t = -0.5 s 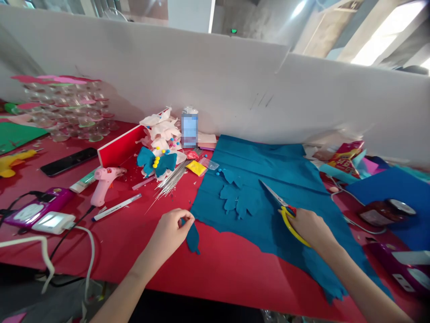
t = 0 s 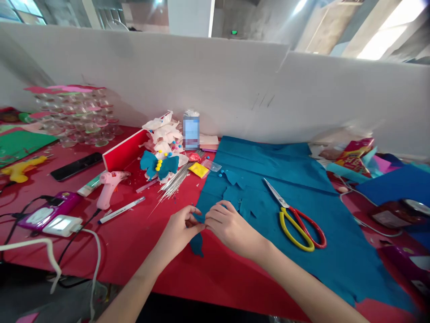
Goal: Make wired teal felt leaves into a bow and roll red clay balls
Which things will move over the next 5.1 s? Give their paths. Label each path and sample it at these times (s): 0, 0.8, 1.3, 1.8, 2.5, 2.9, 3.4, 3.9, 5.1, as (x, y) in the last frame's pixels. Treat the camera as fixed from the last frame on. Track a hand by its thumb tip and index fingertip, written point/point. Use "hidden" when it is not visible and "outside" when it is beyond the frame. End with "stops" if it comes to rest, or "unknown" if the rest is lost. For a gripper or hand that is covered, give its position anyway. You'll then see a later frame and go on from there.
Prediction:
teal felt leaf: (196, 242) (195, 240) (191, 228) stops
thin silver wire piece: (200, 210) (212, 214) (211, 220) (206, 236) (194, 240) (198, 231) (198, 232) (197, 234) (197, 238)
left hand: (206, 223)/(202, 216) (197, 233)/(200, 239) (189, 249)/(196, 249) (188, 237)/(194, 236) (186, 239)/(192, 239) (182, 243)/(191, 241) (184, 241)/(191, 240) stops
right hand: (207, 225)/(204, 229) (219, 212)/(218, 215) (218, 218)/(216, 219) (215, 226)/(211, 228) (202, 227)/(200, 229) (205, 226)/(200, 225) (204, 227)/(201, 229) stops

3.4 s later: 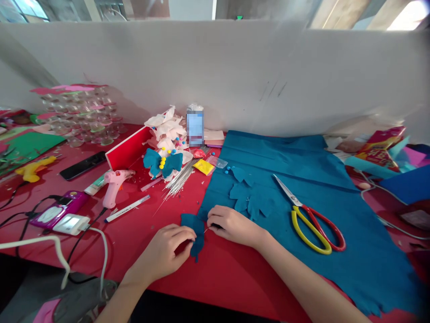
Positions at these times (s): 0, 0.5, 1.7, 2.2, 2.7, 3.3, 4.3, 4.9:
thin silver wire piece: (204, 232) (203, 235) (203, 239) (208, 245) (198, 241) hidden hidden (188, 241)

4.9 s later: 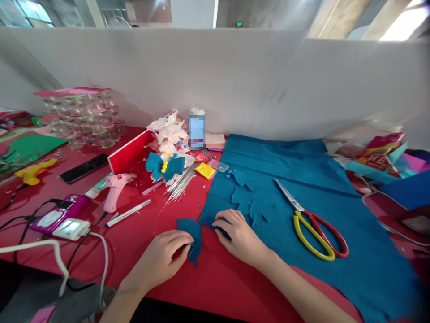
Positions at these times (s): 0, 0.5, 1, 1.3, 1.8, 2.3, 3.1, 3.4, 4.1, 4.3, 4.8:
left hand: (186, 244)/(194, 243) (185, 242)/(192, 241) (185, 241)/(193, 238) (186, 240)/(193, 239) (185, 240)/(193, 239) (185, 240)/(193, 238) (184, 240)/(192, 238) (183, 239)/(191, 238) (146, 220)/(148, 214) (152, 234)/(153, 234) (182, 262)/(180, 253)
right hand: (218, 229)/(212, 227) (197, 241)/(192, 239) (204, 227)/(201, 230) (201, 228)/(200, 231) (202, 228)/(199, 229) (202, 228)/(199, 229) (195, 246)/(193, 239) (190, 239)/(190, 237) (190, 231)/(188, 230) (189, 232)/(188, 232) (188, 229)/(188, 228)

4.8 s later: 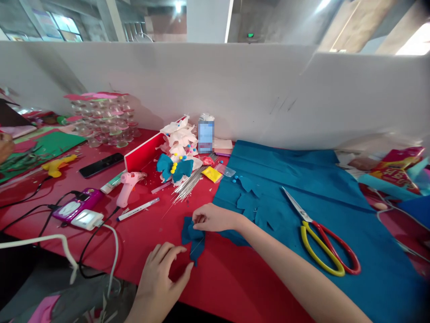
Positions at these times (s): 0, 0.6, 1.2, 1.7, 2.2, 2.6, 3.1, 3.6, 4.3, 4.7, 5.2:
pink hot glue gun: (128, 183) (128, 183) (128, 183) (123, 180) (151, 241) (160, 241) (161, 242) (163, 242) (166, 240) (169, 237) (178, 233)
left hand: (187, 261)/(185, 252) (187, 261)/(187, 258) (129, 212)/(114, 205) (126, 188)/(122, 191) (143, 246)/(147, 238) (143, 244)/(146, 243) (143, 245)/(146, 245) (145, 245)/(145, 248) (149, 242)/(148, 244) (153, 239)/(152, 239) (160, 233)/(162, 230)

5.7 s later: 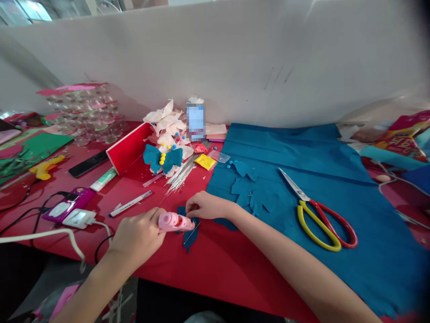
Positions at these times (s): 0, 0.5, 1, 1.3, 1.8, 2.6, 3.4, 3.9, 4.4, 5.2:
pink hot glue gun: (175, 223) (175, 224) (175, 224) (173, 225) (169, 230) (161, 240) (172, 228) (166, 238) (103, 197) (115, 180)
left hand: (156, 222)/(160, 221) (155, 223)/(160, 224) (154, 223)/(158, 225) (153, 225)/(156, 226) (148, 229)/(151, 232) (140, 239)/(145, 245) (153, 228)/(155, 229) (153, 233)/(149, 238) (111, 209)/(113, 213) (122, 190)/(108, 183)

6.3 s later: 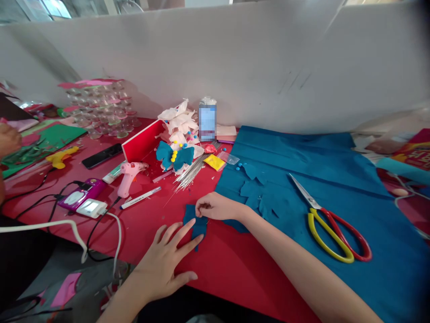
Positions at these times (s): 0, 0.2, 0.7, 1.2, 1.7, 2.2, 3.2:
teal felt leaf: (255, 173) (255, 173) (255, 173) (255, 173) (255, 173) (253, 174) (223, 223)
left hand: (194, 275)/(202, 238) (191, 275)/(200, 236) (186, 292)/(199, 244) (194, 281)/(206, 237) (184, 250)/(191, 220) (190, 226)/(194, 203) (189, 228)/(193, 207)
right hand: (203, 211)/(197, 218) (203, 211)/(197, 218) (205, 211)/(198, 219) (205, 211)/(198, 218) (218, 190)/(210, 194) (258, 179)/(259, 174) (219, 228)/(231, 213)

